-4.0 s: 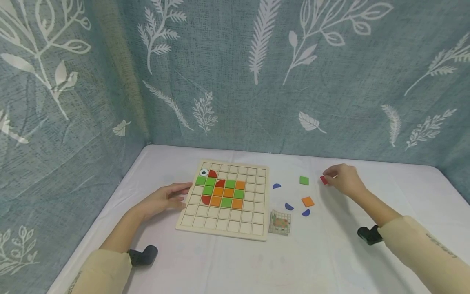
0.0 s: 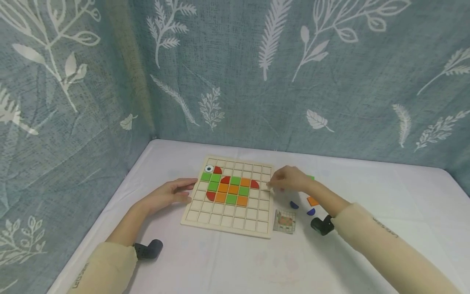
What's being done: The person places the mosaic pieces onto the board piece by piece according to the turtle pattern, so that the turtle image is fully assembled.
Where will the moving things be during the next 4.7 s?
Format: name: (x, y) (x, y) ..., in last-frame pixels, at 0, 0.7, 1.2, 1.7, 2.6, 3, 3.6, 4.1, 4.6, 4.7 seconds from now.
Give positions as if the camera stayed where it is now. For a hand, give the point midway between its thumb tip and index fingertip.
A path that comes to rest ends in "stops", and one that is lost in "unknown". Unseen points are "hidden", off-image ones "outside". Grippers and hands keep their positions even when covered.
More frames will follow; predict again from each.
orange square tile: (312, 201) (312, 201) (313, 201) (313, 200) (306, 193) (286, 191) (260, 190) (255, 193) stops
right hand: (260, 185) (291, 192) (301, 200) (301, 200) (296, 195) (276, 192) (249, 192) (244, 193) stops

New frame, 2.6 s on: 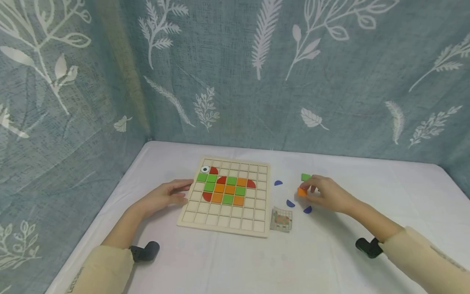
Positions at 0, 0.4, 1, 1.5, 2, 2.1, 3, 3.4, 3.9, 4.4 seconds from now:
orange square tile: (302, 192) (282, 190) (256, 190) (252, 193) stops
right hand: (292, 194) (272, 191) (245, 191) (241, 193) (239, 192) (239, 192) (268, 186) (283, 182) (293, 178) (294, 177)

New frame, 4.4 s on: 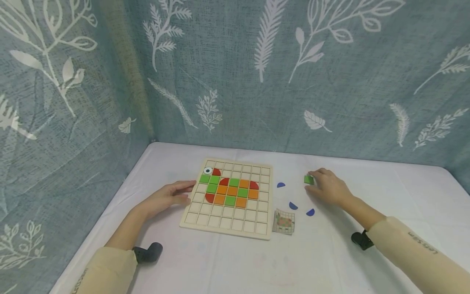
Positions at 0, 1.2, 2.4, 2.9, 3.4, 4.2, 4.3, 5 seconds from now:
green square tile: (309, 180) (308, 184) (279, 193) (261, 196) (254, 202) stops
right hand: (297, 179) (297, 184) (268, 192) (250, 198) (244, 203) stops

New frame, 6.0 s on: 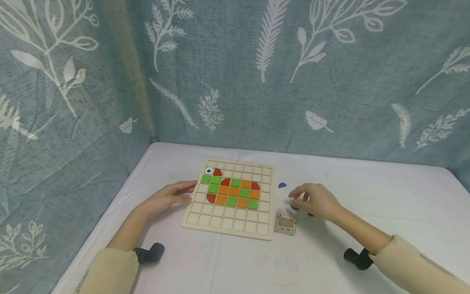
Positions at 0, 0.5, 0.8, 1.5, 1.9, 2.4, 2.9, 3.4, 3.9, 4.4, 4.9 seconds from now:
blue semicircle tile: (295, 207) (293, 205) (294, 204) (293, 203) (294, 198) (276, 194) (249, 198) (231, 204) (217, 207) (217, 219) (214, 220)
right hand: (279, 198) (284, 203) (282, 204) (283, 204) (284, 199) (266, 196) (241, 199) (224, 203) (211, 207) (208, 209) (207, 217)

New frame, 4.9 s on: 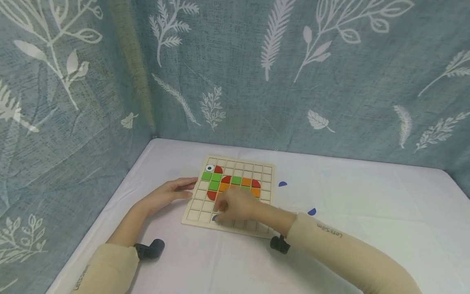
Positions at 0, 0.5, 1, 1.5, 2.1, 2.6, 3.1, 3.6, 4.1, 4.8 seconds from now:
right hand: (208, 214) (207, 214) (207, 216) (207, 214) (207, 210) (220, 198) (260, 187) (272, 185) stops

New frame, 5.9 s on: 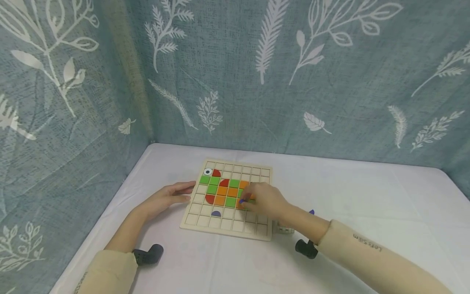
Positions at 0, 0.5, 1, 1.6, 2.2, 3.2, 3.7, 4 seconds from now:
blue semicircle tile: (242, 202) (238, 215) stops
blue semicircle tile: (311, 212) (311, 212) (311, 212) (311, 212) (311, 212) (312, 212) (282, 198) (270, 196)
right hand: (232, 203) (227, 215) (227, 216) (244, 206) (289, 206) (298, 208) (269, 193) (256, 191)

